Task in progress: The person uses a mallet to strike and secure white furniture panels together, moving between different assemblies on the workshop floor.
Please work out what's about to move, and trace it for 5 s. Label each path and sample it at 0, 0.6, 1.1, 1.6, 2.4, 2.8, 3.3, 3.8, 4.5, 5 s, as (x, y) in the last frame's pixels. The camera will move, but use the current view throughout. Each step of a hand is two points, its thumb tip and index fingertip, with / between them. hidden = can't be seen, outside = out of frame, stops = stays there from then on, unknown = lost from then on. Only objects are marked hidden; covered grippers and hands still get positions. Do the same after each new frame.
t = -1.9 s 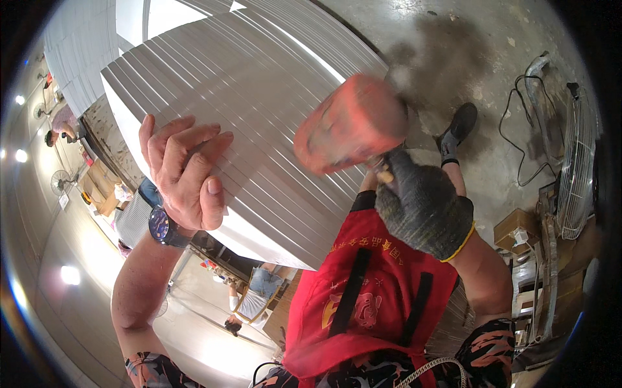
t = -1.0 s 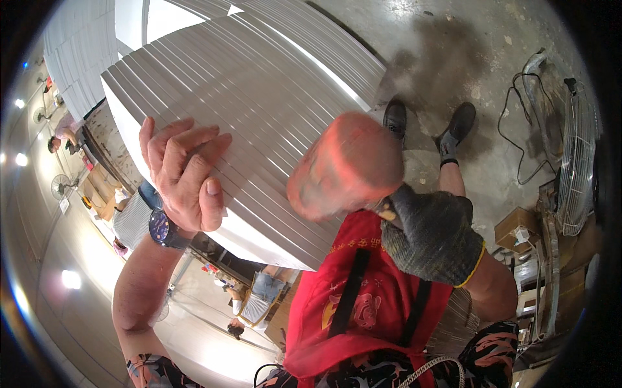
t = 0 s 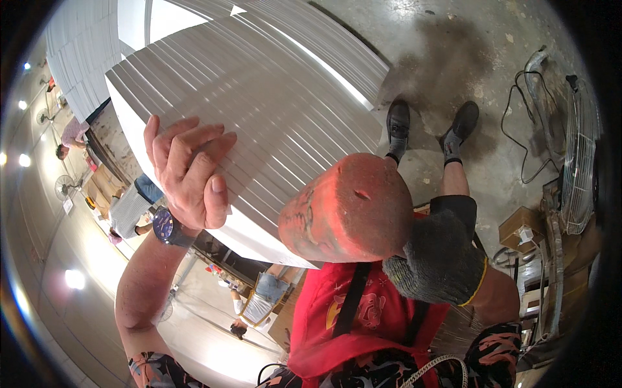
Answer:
red rubber mallet: (347, 210) (356, 222) (362, 178) (377, 145) (360, 150) (362, 137) (380, 116) (396, 104) (398, 94) (380, 112)
right hand: (385, 259)/(388, 225) (395, 256)/(397, 231) (399, 235)/(399, 221) (396, 211)/(406, 192) (394, 208)/(404, 183) (393, 194)/(401, 177) (403, 183)/(409, 165) (410, 167)/(416, 154) (409, 155)/(415, 138) (401, 163)/(401, 141)

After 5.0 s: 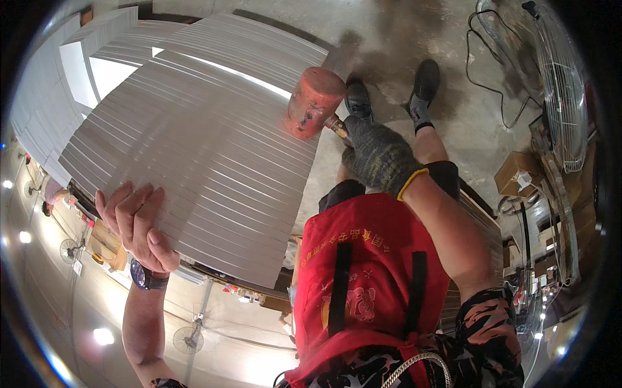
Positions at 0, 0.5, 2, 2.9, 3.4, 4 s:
red rubber mallet: (316, 104) (332, 83) (340, 105) (339, 102) (339, 94) (327, 104)
right hand: (352, 150)/(347, 126) (359, 133)/(360, 107) (368, 143)/(370, 130) (366, 130)/(368, 122) (367, 143)/(368, 126) (362, 159)/(362, 140)

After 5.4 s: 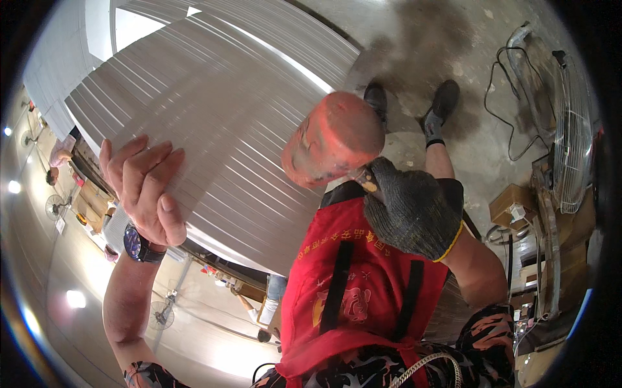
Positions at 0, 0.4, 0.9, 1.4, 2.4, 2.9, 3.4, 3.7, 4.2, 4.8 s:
red rubber mallet: (333, 141) (336, 146) (332, 143) (320, 153) (313, 207) (308, 215) (368, 272) (331, 269) (293, 248) (299, 242)
left hand: (170, 198)/(175, 155) (167, 197)/(173, 156) (170, 197)/(174, 155) (170, 196)/(175, 155) (175, 194)/(179, 155) (176, 194)/(178, 155) (171, 194)/(177, 152) (163, 194)/(173, 151) (152, 193)/(166, 150) (156, 190)/(171, 148)
right hand: (374, 201)/(372, 174) (378, 205)/(378, 181) (371, 203)/(373, 181) (361, 218)/(365, 192) (363, 249)/(366, 231) (364, 259)/(362, 239) (343, 271)/(351, 265) (299, 279)/(305, 281) (276, 277)/(279, 271) (277, 265)/(281, 269)

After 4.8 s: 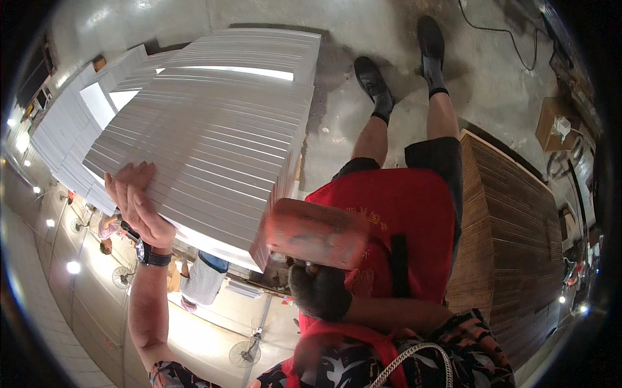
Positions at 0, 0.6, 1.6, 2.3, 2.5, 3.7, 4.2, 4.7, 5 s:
red rubber mallet: (317, 235) (316, 241) (334, 219) (312, 198) (321, 188) (331, 138) (335, 120) (340, 121) (339, 97)
right hand: (300, 264)/(305, 267) (306, 272)/(302, 270) (323, 262)/(315, 255) (314, 256)/(300, 248) (306, 254)/(294, 246) (305, 187)/(310, 182) (306, 162)/(309, 163) (310, 150)/(310, 161) (326, 148)/(332, 142)

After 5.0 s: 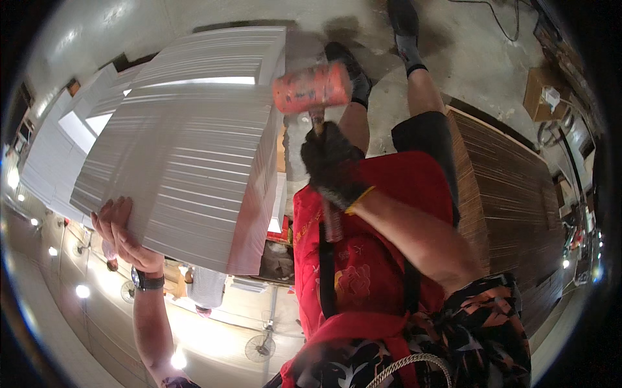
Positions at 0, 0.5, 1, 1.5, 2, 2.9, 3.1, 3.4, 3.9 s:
red rubber mallet: (312, 90) (222, 103) (227, 97) (228, 127) (215, 159) (179, 187) (179, 190) (180, 209) (184, 204)
right hand: (303, 146)/(309, 138) (297, 131)/(285, 102) (299, 138)/(292, 112) (306, 156)/(292, 127) (299, 183)/(276, 154) (269, 213)/(253, 185) (275, 215)/(257, 187) (268, 229)/(256, 199) (274, 210)/(256, 180)

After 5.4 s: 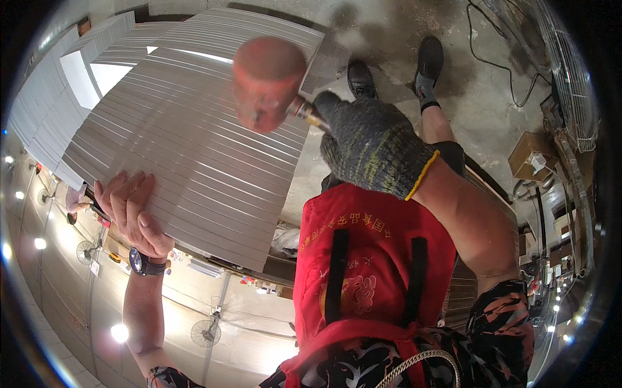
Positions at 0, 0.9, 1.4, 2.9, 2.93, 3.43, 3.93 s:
red rubber mallet: (269, 85) (273, 104) (292, 80) (308, 60) (306, 68) (306, 80) (314, 78)
right hand: (328, 142)/(326, 115) (335, 152)/(333, 126) (340, 127)/(338, 104) (344, 120)/(340, 101) (343, 121)/(338, 102) (352, 127)/(349, 102) (350, 119)/(351, 100)

